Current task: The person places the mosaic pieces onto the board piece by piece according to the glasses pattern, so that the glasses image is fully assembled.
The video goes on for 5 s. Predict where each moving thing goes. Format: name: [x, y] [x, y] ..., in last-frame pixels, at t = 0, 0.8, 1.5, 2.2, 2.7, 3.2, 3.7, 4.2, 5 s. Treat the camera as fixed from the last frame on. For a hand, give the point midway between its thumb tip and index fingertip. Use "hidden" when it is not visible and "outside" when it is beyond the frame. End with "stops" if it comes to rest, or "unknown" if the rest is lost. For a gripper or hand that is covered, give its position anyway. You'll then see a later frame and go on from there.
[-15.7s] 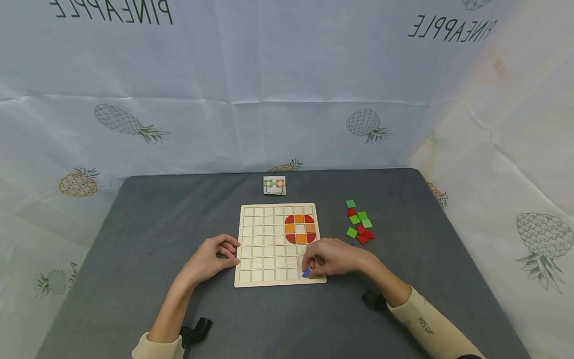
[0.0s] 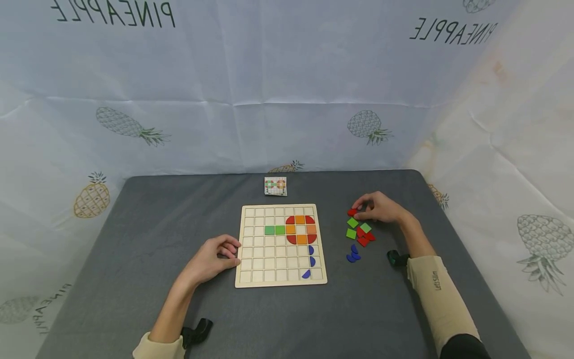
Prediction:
red quarter-circle tile: [352, 212] [321, 205] [284, 212] [270, 217] stops
right hand: [356, 215] [323, 210] [285, 216] [271, 222] [270, 223] [268, 234] [278, 226] [308, 216] [348, 221]

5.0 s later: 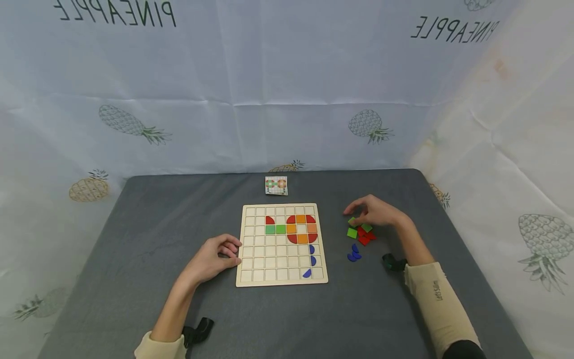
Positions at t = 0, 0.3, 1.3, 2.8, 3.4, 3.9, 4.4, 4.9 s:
light green square tile: [352, 221] [353, 222] [351, 216] [286, 207] [261, 217] [259, 222] stops
right hand: [350, 221] [354, 223] [355, 220] [288, 211] [261, 222] [258, 226] [260, 224] [276, 217]

